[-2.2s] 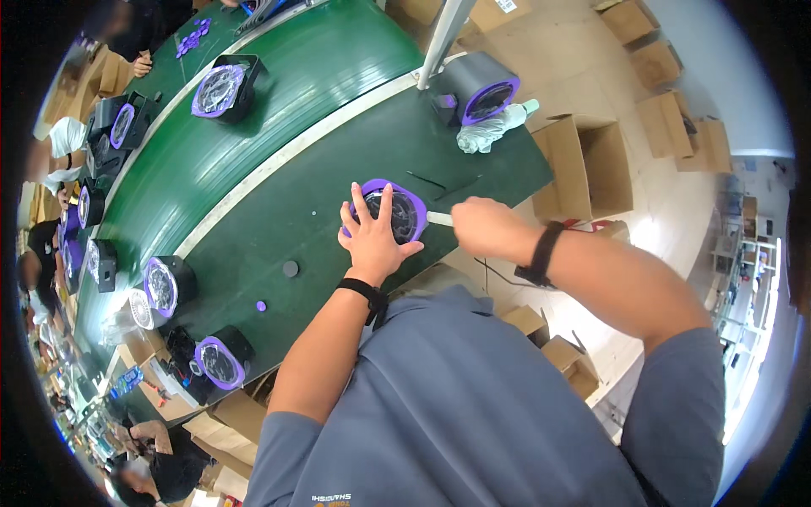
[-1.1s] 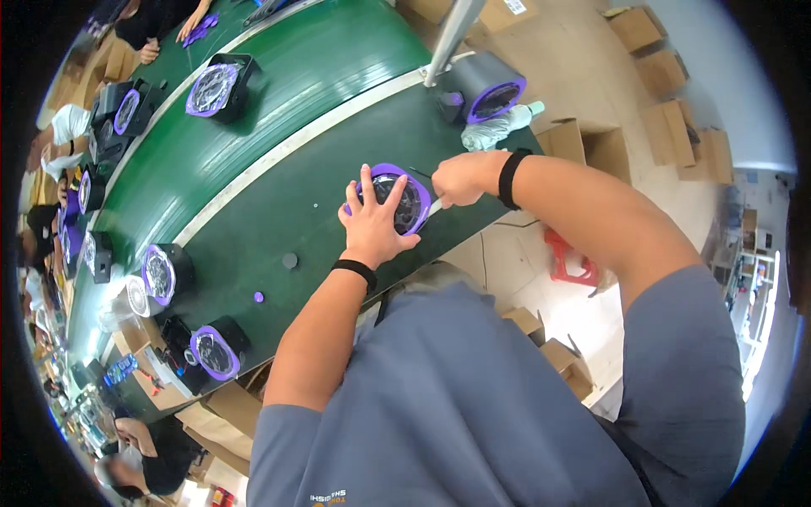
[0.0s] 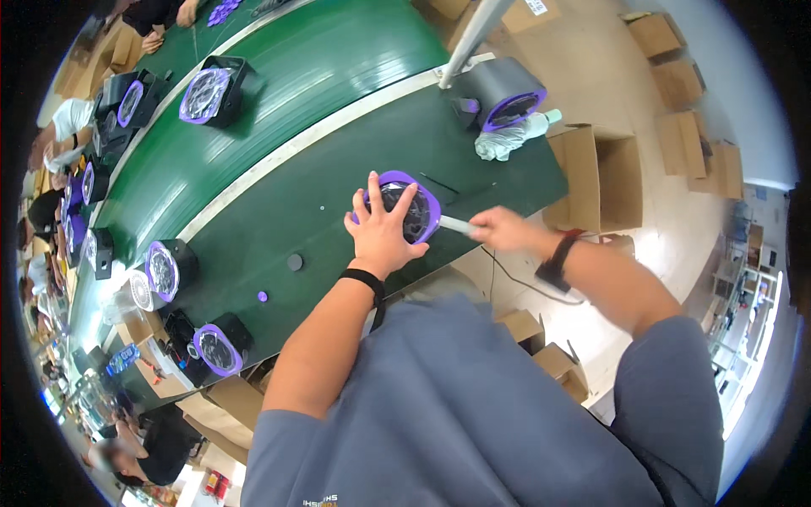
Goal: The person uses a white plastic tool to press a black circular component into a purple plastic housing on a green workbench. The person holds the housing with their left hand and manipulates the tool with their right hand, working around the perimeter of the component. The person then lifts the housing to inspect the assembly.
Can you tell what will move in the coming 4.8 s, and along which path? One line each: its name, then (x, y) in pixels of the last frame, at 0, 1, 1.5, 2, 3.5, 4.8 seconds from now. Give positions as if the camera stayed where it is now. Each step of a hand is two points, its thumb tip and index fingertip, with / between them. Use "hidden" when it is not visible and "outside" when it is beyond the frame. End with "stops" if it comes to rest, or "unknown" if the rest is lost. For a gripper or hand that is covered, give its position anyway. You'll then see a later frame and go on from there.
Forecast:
white plastic pry tool: (461, 227) (453, 205) (462, 209) (464, 210) (460, 216) (435, 183)
purple housing with black round face: (399, 209) (401, 209) (405, 212) (405, 216) (395, 212) (384, 190)
left hand: (416, 250)/(413, 187) (380, 255)/(373, 240) (424, 254)/(350, 205) (419, 248)/(366, 203) (406, 241)/(360, 213) (416, 211)/(396, 153)
right hand: (469, 235)/(470, 235) (471, 209)/(473, 207) (470, 212)/(479, 214) (474, 211)/(472, 213) (466, 223)/(465, 225) (441, 194)/(447, 197)

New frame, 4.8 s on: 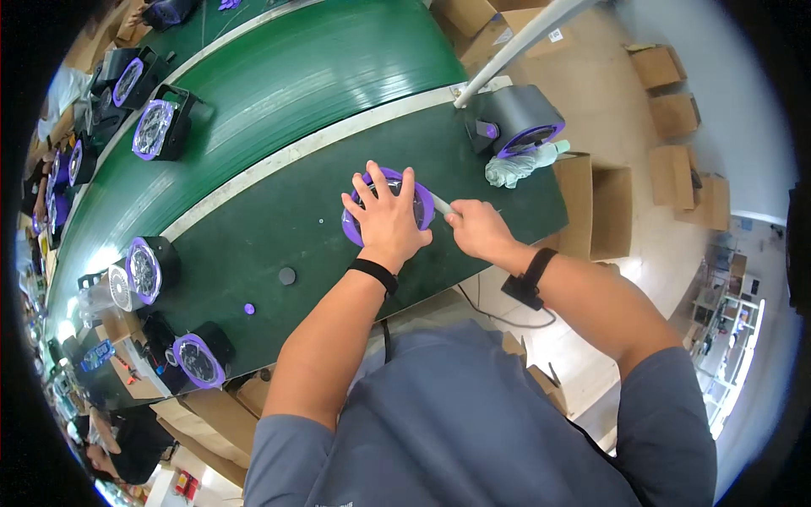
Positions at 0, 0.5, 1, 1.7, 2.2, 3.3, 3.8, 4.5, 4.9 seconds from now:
white plastic pry tool: (444, 207) (444, 202) (429, 196) (430, 201) (431, 204) (434, 186) (441, 199) (430, 183) (423, 183)
left hand: (420, 234)/(407, 172) (411, 242)/(381, 169) (402, 241)/(375, 168) (408, 241)/(375, 171) (411, 239)/(378, 169) (414, 239)/(383, 170) (414, 244)/(391, 174) (410, 248)/(386, 176) (412, 251)/(387, 176)
right hand: (449, 220)/(454, 223) (456, 207)/(462, 210) (447, 209)/(446, 207) (433, 194)/(432, 189) (439, 219)/(439, 215) (460, 172)/(454, 170) (465, 201)/(465, 199) (451, 188)/(457, 193) (432, 195)/(431, 192)

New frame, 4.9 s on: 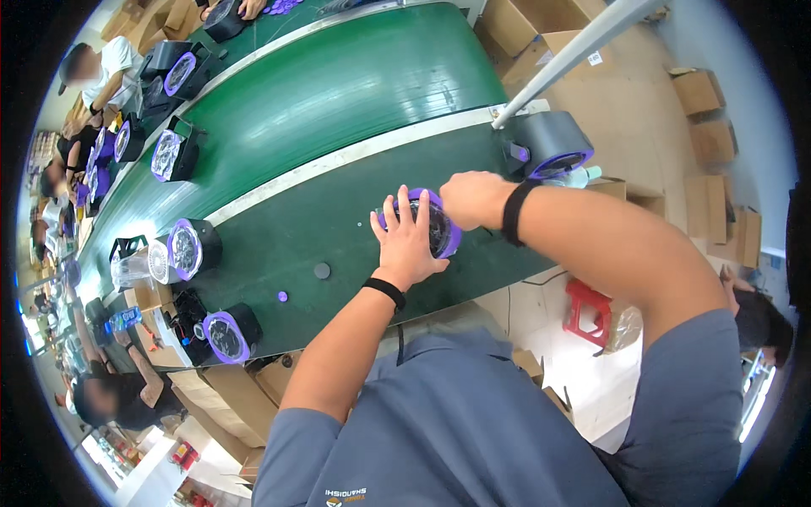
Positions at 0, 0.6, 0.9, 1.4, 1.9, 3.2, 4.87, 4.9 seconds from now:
white plastic pry tool: (454, 200) (443, 199) (449, 188) (458, 171) (465, 174) (443, 184) (441, 202) (438, 202)
purple housing with black round face: (423, 226) (417, 228) (433, 225) (436, 211) (437, 214) (411, 222) (395, 237) (395, 237)
left hand: (439, 262)/(422, 190) (437, 264)/(417, 197) (451, 262)/(431, 194) (463, 239)/(427, 180) (462, 244)/(428, 186) (465, 225)/(395, 190) (436, 249)/(384, 205) (435, 247)/(383, 204)
right hand: (461, 212)/(461, 209) (464, 201)/(461, 199) (444, 199)/(464, 198) (482, 165)/(480, 161) (480, 172)/(483, 172) (469, 182)/(469, 181) (460, 194)/(466, 195) (458, 194)/(464, 194)

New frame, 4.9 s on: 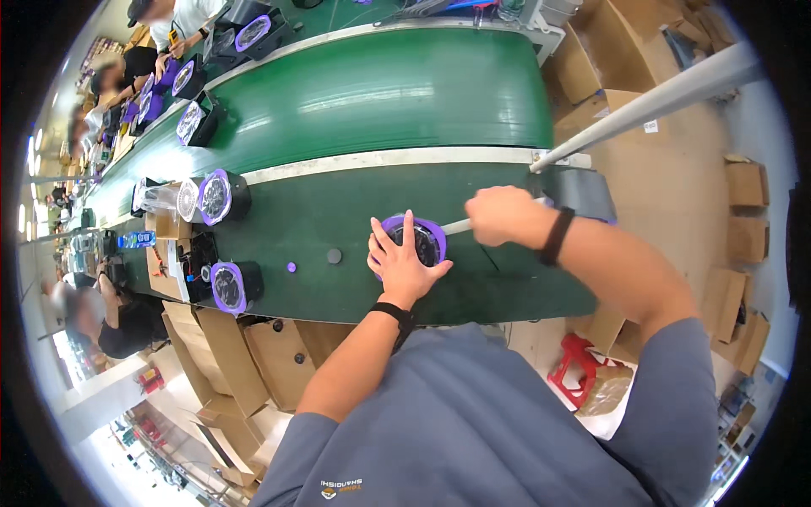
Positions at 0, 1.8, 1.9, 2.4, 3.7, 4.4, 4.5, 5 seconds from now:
white plastic pry tool: (460, 226) (479, 252) (474, 248) (473, 253) (464, 260) (470, 265) (470, 270) (459, 267)
left hand: (446, 265)/(410, 212) (444, 274)/(430, 214) (444, 274)/(431, 214) (447, 276)/(434, 217) (386, 234)/(386, 222) stops
right hand: (481, 224)/(486, 225) (493, 263)/(498, 264) (493, 259)/(497, 255) (490, 272)/(491, 263) (487, 277)/(487, 272) (484, 274)/(491, 281) (480, 279)/(488, 287) (467, 284)/(470, 290)

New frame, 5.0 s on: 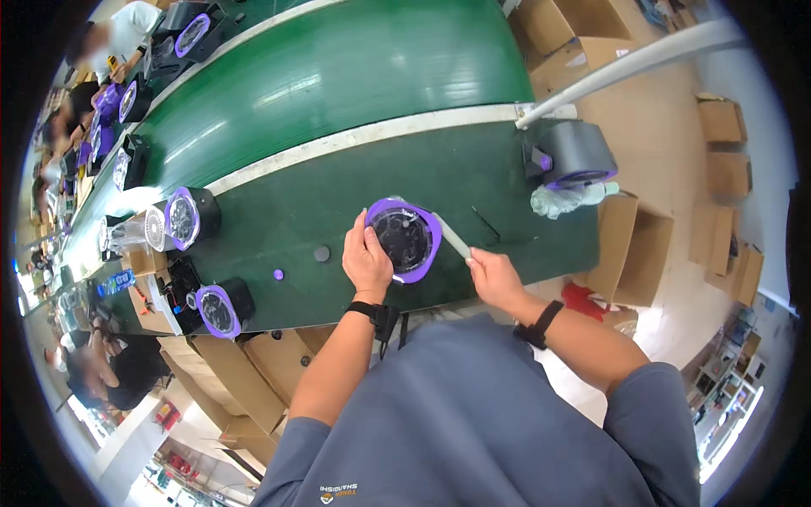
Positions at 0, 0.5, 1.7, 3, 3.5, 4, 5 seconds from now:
white plastic pry tool: (456, 242) (436, 218) (435, 214) (433, 207) (461, 207) (489, 248) (489, 248)
purple housing with black round face: (402, 240) (399, 239) (404, 235) (412, 243) (382, 272) (382, 294) (389, 336)
dark gray outer shell: hidden hidden hidden hidden (407, 242) (435, 273) (450, 321)
left hand: (368, 227)/(364, 210) (367, 224)/(365, 207) (440, 247)/(403, 191) (440, 263)/(406, 211) (428, 298)/(358, 248) (434, 338)/(336, 238) (422, 401)/(346, 259)
right hand: (468, 259)/(472, 263) (456, 233)/(455, 230) (460, 234)/(462, 226) (449, 207)/(451, 208) (460, 223)/(454, 202) (480, 298)/(414, 255) (480, 357)/(458, 231)

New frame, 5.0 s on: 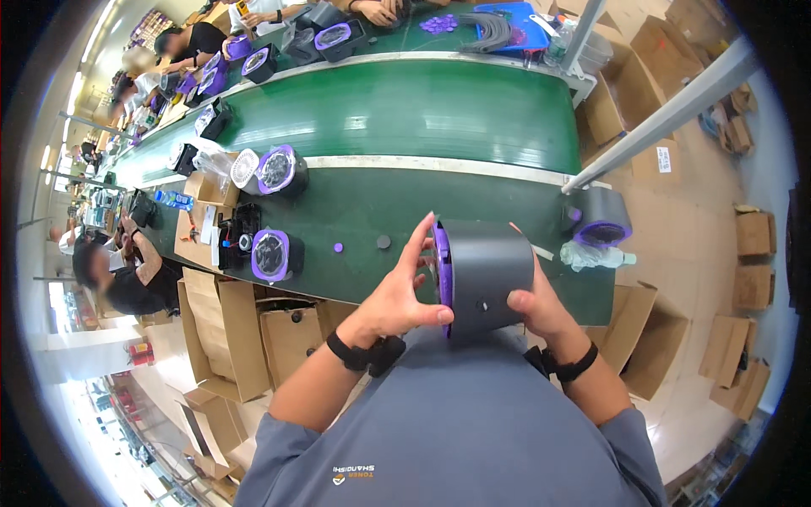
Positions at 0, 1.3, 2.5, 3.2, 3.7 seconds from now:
purple housing with black round face: (441, 275) (449, 301) (449, 298) (447, 296) (396, 214)
dark gray outer shell: (489, 275) (493, 304) (492, 304) (496, 304) (537, 241)
left hand: (455, 320)/(426, 220) (461, 333)/(451, 245) (461, 334)/(454, 241) (444, 330)/(438, 242) (395, 212)/(363, 185)
right hand: (507, 298)/(507, 227) (502, 329)/(511, 250) (499, 337)/(513, 251) (505, 338)/(517, 252) (560, 250)/(562, 221)

